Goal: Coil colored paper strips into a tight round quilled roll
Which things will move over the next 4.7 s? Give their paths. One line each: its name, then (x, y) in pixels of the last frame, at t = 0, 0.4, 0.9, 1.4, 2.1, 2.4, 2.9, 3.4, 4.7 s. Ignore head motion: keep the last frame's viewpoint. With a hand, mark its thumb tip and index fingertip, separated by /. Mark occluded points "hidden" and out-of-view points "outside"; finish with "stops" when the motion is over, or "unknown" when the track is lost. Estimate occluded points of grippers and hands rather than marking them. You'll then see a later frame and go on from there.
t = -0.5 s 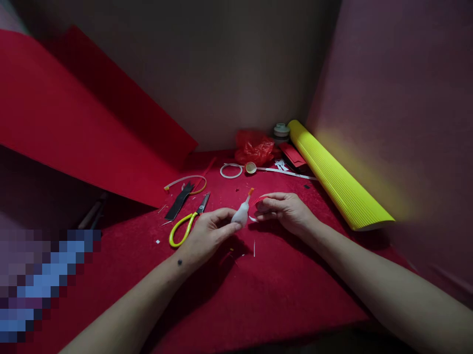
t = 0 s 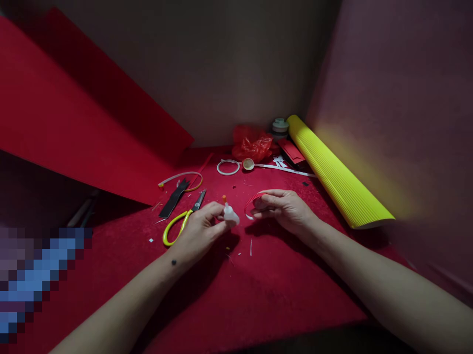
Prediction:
white glue bottle with orange tip: (230, 214) (154, 192) (127, 211) (126, 213) (124, 218) stops
curled red corrugated paper strip: (253, 206) (253, 205) (250, 209) (249, 212) (250, 216) (248, 217) (248, 217) (248, 217) (255, 206)
left hand: (235, 221)/(232, 224) (169, 198)/(169, 195) (138, 217)/(135, 217) (130, 218)/(131, 211) (250, 216)/(241, 224) (250, 215)/(242, 224) (250, 214)/(242, 223) (250, 215)/(241, 223) (254, 205)/(250, 211)
right hand: (259, 198)/(257, 199) (261, 197)/(258, 198) (258, 202)/(254, 201) (257, 206)/(253, 205) (251, 217)/(248, 216) (251, 215)/(247, 213) (251, 216)/(246, 217) (251, 215)/(248, 213) (260, 201)/(259, 198)

